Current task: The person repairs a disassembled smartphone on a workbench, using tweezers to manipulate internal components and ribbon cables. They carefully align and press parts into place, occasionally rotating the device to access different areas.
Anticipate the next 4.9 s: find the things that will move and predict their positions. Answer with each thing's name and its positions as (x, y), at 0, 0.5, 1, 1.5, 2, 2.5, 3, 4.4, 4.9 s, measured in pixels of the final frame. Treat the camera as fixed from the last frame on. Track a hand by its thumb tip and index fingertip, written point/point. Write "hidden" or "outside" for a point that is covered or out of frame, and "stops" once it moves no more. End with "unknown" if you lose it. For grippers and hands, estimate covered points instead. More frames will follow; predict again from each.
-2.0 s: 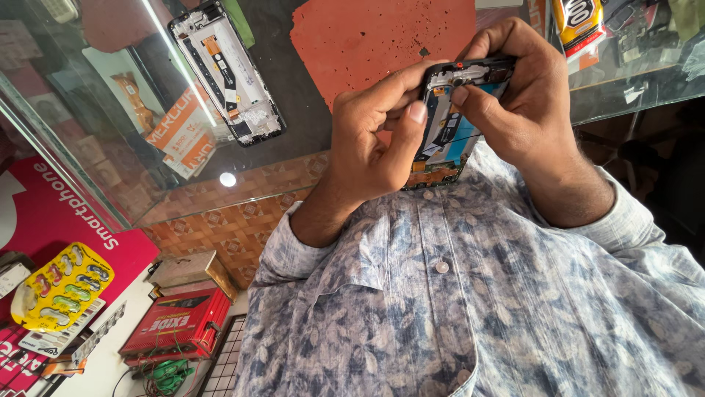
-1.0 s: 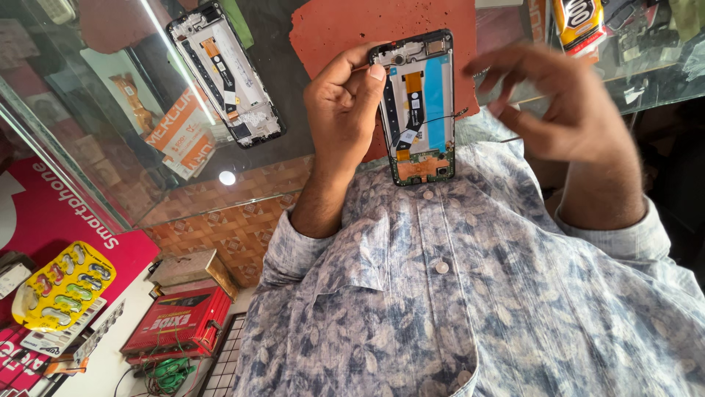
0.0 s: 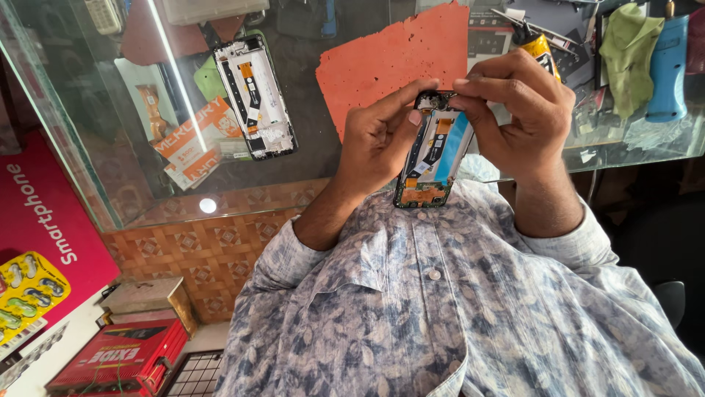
left hand: (419, 114)/(431, 81) (420, 115)/(431, 83) (420, 114)/(430, 84) (420, 117)/(433, 85) (417, 117)/(429, 85) (416, 133)/(432, 83) (426, 124)/(435, 83) (420, 117)/(429, 90) (422, 119)/(431, 92)
right hand: (451, 94)/(462, 86) (466, 93)/(464, 83) (460, 94)/(469, 89) (458, 102)/(470, 98) (464, 100)/(477, 101) (458, 100)/(468, 97) (459, 100)/(470, 98) (448, 114)/(462, 101) (449, 115)/(462, 106)

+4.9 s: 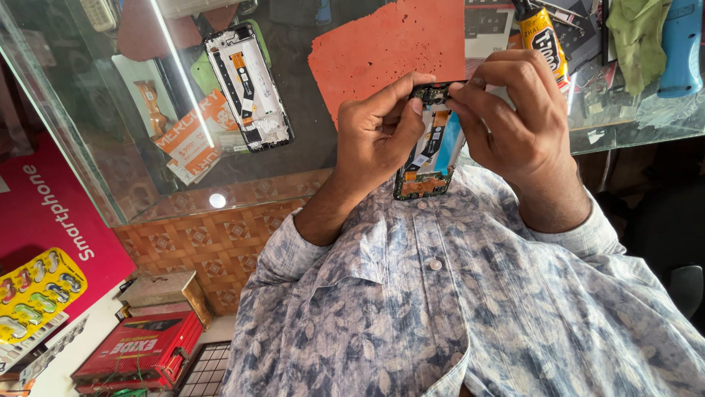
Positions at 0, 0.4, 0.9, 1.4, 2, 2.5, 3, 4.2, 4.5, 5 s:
opened smartphone with blue strip: (433, 141) (435, 141) (436, 141) (417, 132) stops
metal tweezers: (554, 9) (554, 9) (554, 9) (554, 9) (537, 8) (526, 7) (503, 20) (517, 25) (522, 26) (486, 114)
left hand: (419, 103)/(428, 74) (422, 105)/(432, 79) (428, 106)/(435, 79) (391, 89)/(392, 64) (396, 90)/(399, 68) (395, 91)/(400, 69) (395, 90)/(400, 69) (391, 94)/(394, 74) (393, 93)/(398, 71) (398, 92)/(402, 68)
right hand: (446, 98)/(458, 88) (450, 94)/(452, 89) (462, 100)/(458, 88) (553, 31)/(552, 9) (517, 10)/outside outside (508, 23)/(523, 15) (484, 2)/(492, 16) (530, 42)/(531, 35) (470, 114)/(484, 113)

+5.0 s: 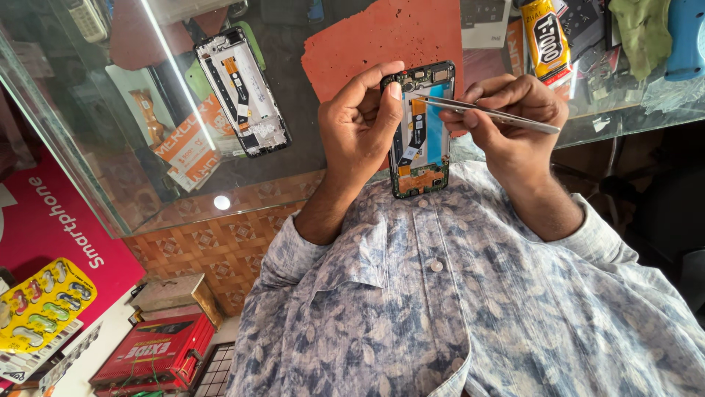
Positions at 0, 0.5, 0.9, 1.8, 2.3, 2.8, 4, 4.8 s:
opened smartphone with blue strip: (421, 130) (422, 130) (422, 132) (444, 147) (447, 145) (441, 143) (428, 136) (429, 138)
metal tweezers: (487, 112) (482, 113) (502, 111) (512, 89) (513, 88) (555, 44) (510, 120) (503, 114)
left hand: (395, 89)/(399, 64) (396, 89)/(399, 65) (398, 91)/(401, 68) (431, 123)/(435, 94) (432, 121)/(437, 93) (435, 120)/(432, 86) (418, 100)/(419, 71) (423, 105)/(423, 74)
right hand: (470, 108)/(485, 106) (472, 107)/(484, 107) (494, 107)/(505, 105) (462, 119)/(471, 100) (461, 117)/(471, 99) (528, 71)/(510, 64) (481, 119)/(490, 110) (483, 115)/(488, 104)

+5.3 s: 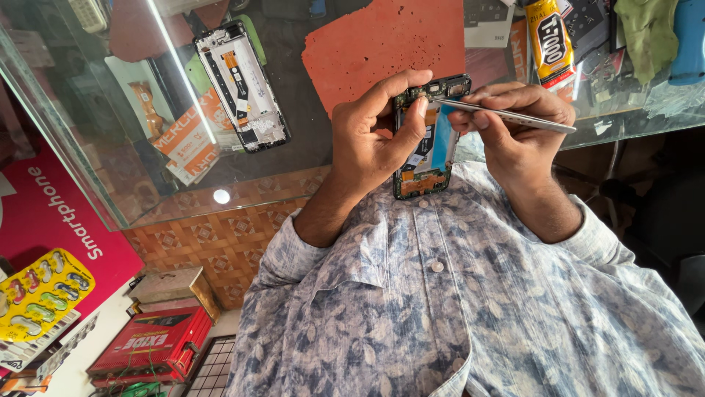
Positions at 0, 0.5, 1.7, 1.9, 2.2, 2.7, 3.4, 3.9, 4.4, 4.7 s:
opened smartphone with blue strip: (430, 137) (433, 139) (432, 143) (435, 138) (439, 135) (449, 134) (457, 134) (456, 136) (397, 99) (401, 88)
metal tweezers: (502, 114) (510, 117) (556, 107) (526, 82) (496, 77) (497, 74) (498, 86) (495, 83) (519, 4) (497, 14)
left hand: (423, 104)/(424, 74) (425, 109)/(429, 82) (428, 111)/(429, 85) (421, 114)/(432, 75) (425, 113)/(436, 68) (434, 124)/(444, 66) (442, 136)/(450, 80) (449, 128)/(455, 77) (386, 83)/(396, 61) (407, 79)/(408, 45)
right hand: (483, 113)/(488, 104) (488, 117)/(492, 106) (549, 111)/(540, 87) (494, 96)/(494, 72) (453, 99)/(469, 74) (444, 108)/(471, 75) (458, 123)/(475, 93) (457, 114)/(477, 93) (462, 81)/(490, 42) (463, 87)/(492, 30)

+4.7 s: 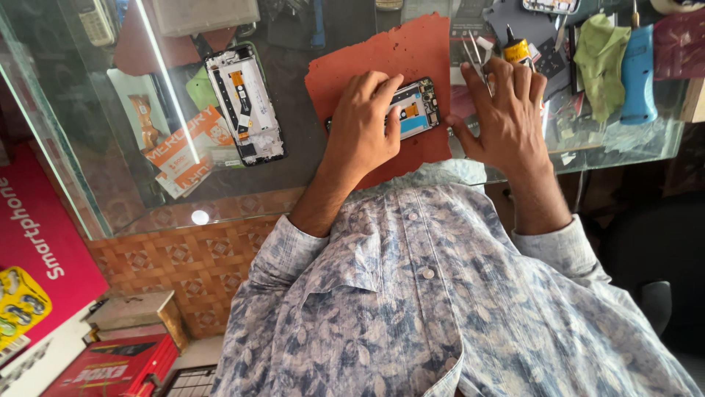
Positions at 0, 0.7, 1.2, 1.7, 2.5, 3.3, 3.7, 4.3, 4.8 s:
opened smartphone with blue strip: (391, 115) (393, 115) (394, 115) (378, 126) (377, 127) (381, 125) (383, 124) (384, 121) (389, 123)
metal tweezers: (476, 55) (486, 70) stops
left hand: (396, 107)/(398, 77) (357, 109)/(351, 104) (361, 103)/(357, 102) (359, 102)/(353, 97) (358, 106)/(353, 103) (359, 108)/(357, 101) (359, 106)/(357, 99) (363, 102)/(360, 97) (371, 101)/(367, 95)
right hand: (446, 118)/(472, 69) (429, 85)/(428, 70) (431, 84)/(428, 74) (391, 108)/(373, 97) (388, 108)/(373, 98) (389, 96)/(387, 95) (395, 94)/(394, 93) stops

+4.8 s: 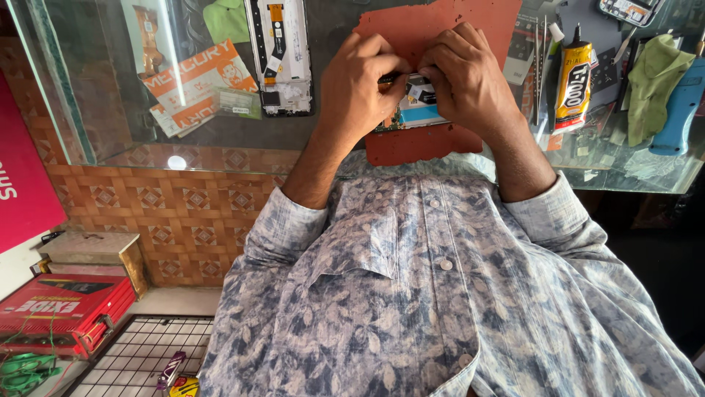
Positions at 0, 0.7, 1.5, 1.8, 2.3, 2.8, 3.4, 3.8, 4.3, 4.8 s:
left hand: (404, 76)/(403, 69) (400, 137)/(390, 83) (425, 124)/(396, 67) (418, 124)/(394, 71) (415, 124)/(403, 69) (413, 133)/(400, 74) (413, 124)/(429, 68) (416, 130)/(430, 71) stops
right hand: (429, 69)/(430, 67) (428, 71)/(432, 68) (430, 86)/(415, 67) (439, 88)/(421, 67) (434, 104)/(419, 76) (449, 101)/(445, 75) (456, 76)/(458, 69) (464, 77)/(464, 70) (459, 80)/(461, 69) (465, 77)/(468, 71)

